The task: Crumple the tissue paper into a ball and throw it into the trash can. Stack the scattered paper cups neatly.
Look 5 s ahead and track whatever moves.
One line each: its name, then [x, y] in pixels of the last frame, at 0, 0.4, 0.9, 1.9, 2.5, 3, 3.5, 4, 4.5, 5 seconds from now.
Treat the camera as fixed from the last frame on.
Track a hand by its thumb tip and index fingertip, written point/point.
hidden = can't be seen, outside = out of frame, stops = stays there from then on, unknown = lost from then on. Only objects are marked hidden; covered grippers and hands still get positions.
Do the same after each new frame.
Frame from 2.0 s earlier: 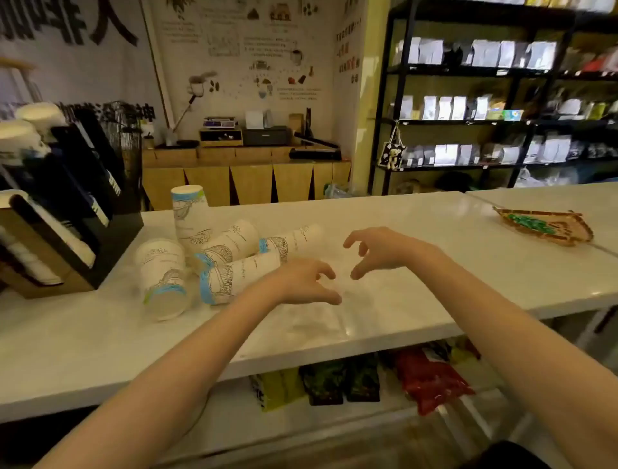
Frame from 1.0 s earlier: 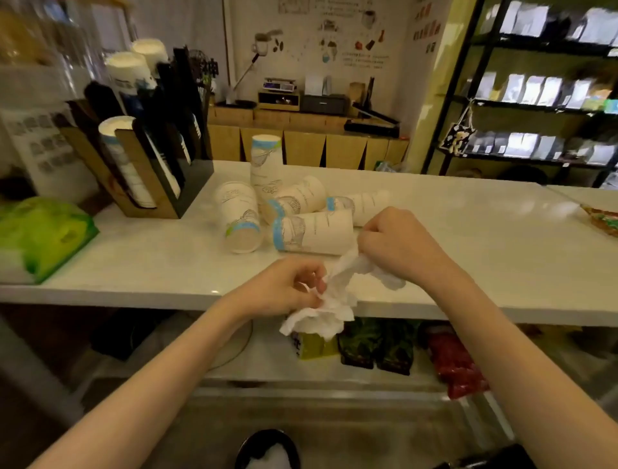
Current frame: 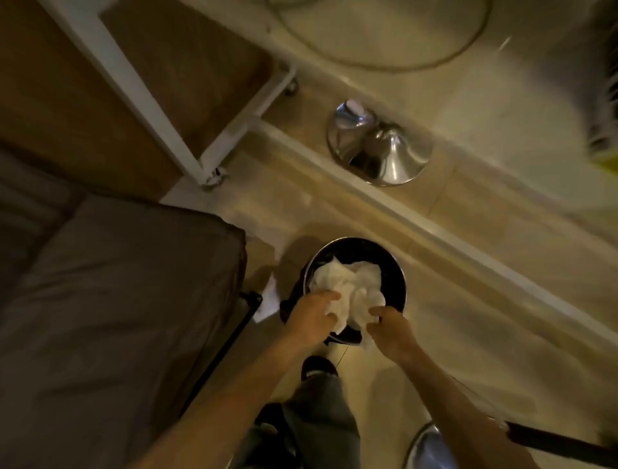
white tissue paper: [333, 288] [348, 287] [348, 287] hidden hidden hidden hidden hidden hidden hidden
left hand: [333, 313]/[340, 294] [343, 322]/[347, 302] [379, 335]/[364, 261] unknown
right hand: [371, 324]/[369, 308] [368, 325]/[364, 304] [399, 325]/[407, 281] unknown

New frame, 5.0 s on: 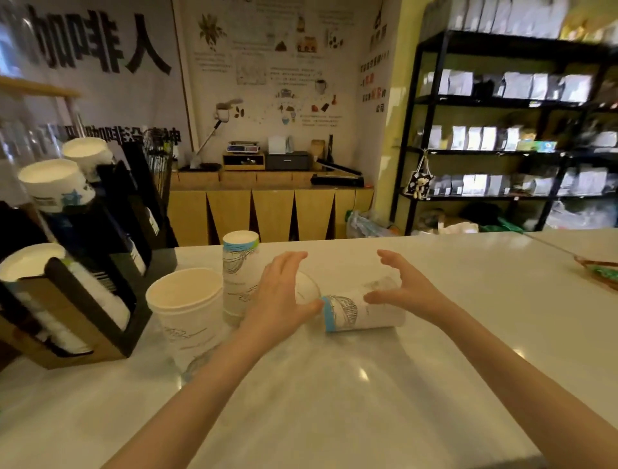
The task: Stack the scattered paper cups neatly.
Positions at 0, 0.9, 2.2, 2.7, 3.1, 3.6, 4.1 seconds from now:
white paper cup with blue base: [193, 334] [193, 334] [189, 341] [190, 344] [197, 345] [214, 259] [264, 182]
white paper cup with blue base: [303, 292] [302, 261] [183, 290] hidden hidden hidden hidden
white paper cup with blue base: [363, 308] [370, 282] [178, 257] [178, 278] [190, 275] hidden hidden
left hand: [325, 297]/[308, 247] [324, 250]/[300, 207] [198, 302]/[165, 253] [201, 312]/[162, 257] [213, 313]/[202, 272] [183, 227]/[176, 221] [250, 226]/[219, 190]
right hand: [361, 295]/[374, 249] [372, 259]/[366, 249] [165, 276]/[178, 218] [175, 307]/[186, 247] [190, 370]/[180, 314] [220, 289]/[230, 245] [276, 158]/[291, 128]

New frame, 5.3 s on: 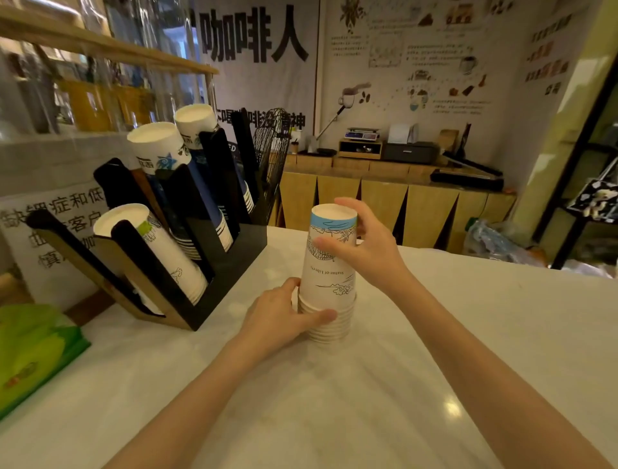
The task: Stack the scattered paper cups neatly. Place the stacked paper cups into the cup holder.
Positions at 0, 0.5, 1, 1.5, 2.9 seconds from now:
white paper cup with blue base: [330, 259] [330, 257] [332, 246] [211, 44] [88, 204]
short stack of white paper cups with blue bases: [326, 324] [332, 321] [320, 314] outside outside
left hand: [336, 308]/[306, 277] [348, 336]/[317, 266] [339, 322]/[312, 260] [198, 177]/[145, 84] [106, 207]/[83, 161]
right hand: [315, 237]/[334, 197] [314, 258]/[338, 207] [318, 283]/[335, 251] [157, 136]/[207, 77] [163, 197]/[148, 217]

